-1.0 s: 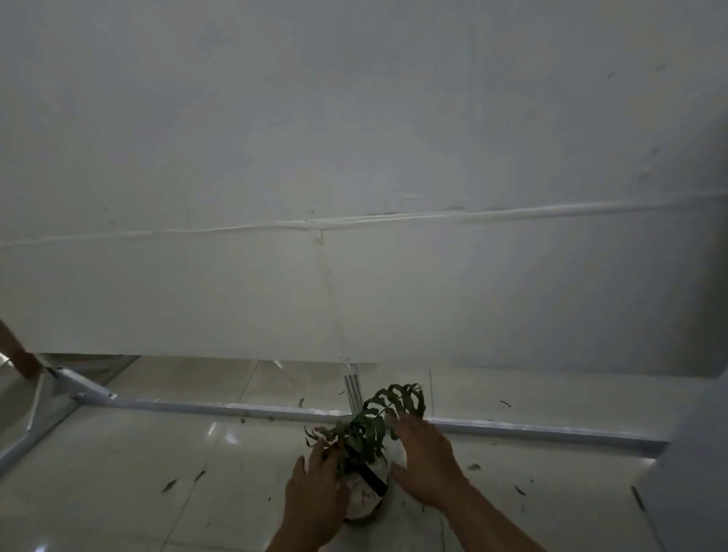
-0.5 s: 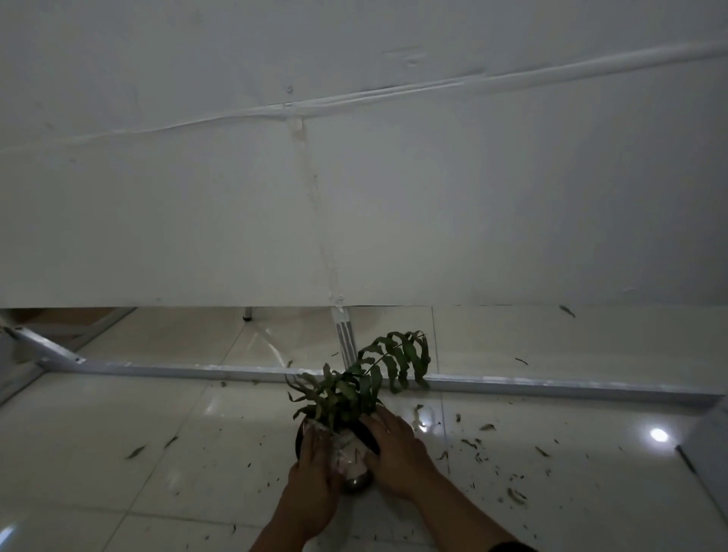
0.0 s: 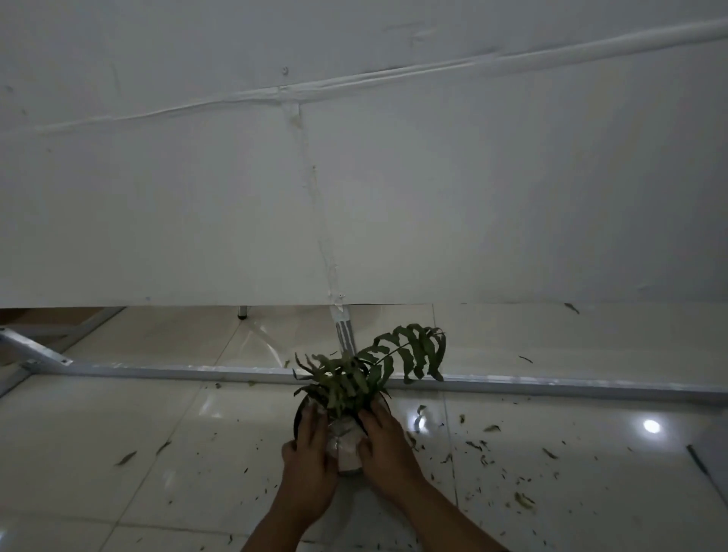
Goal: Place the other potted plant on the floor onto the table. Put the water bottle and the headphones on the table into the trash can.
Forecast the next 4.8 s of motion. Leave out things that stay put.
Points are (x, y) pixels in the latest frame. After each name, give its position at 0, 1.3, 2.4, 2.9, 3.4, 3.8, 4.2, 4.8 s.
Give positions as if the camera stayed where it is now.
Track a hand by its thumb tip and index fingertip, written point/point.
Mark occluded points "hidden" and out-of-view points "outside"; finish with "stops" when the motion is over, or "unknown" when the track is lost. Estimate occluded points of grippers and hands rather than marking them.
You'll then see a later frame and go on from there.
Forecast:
potted fern with long leaves: (344, 426) hidden hidden outside outside outside outside outside

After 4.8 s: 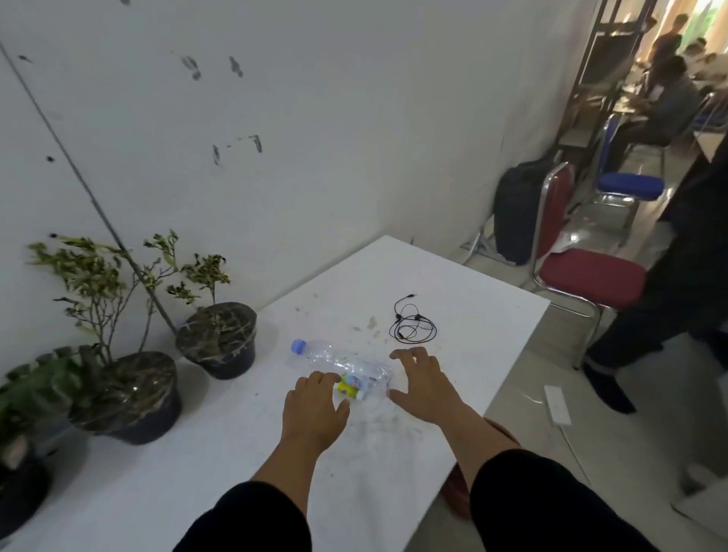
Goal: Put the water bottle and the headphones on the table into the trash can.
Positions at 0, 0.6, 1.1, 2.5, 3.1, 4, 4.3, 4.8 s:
clear plastic water bottle with blue cap: (344, 364) (344, 362) (451, 328) (533, 429) (510, 408) stops
black wired earphones: (412, 324) (412, 324) (412, 324) (412, 324) (412, 324) (412, 324) (413, 318) (507, 346)
small yellow glue tube: (347, 389) (347, 389) (347, 389) (347, 389) (347, 389) (369, 344) (375, 330) (451, 340)
left hand: (348, 394)/(340, 371) (350, 397)/(341, 374) (412, 373)/(405, 350) (536, 418)/(537, 413) (433, 345)/(430, 338) (373, 343)/(378, 331) (379, 331)/(376, 320) (451, 342)/(449, 340)
right hand: (388, 389)/(392, 354) (372, 386)/(379, 360) (466, 358)/(483, 341) (557, 424)/(571, 412) (485, 331)/(492, 314) (400, 338)/(404, 313) (426, 332)/(420, 324) (512, 349)/(508, 344)

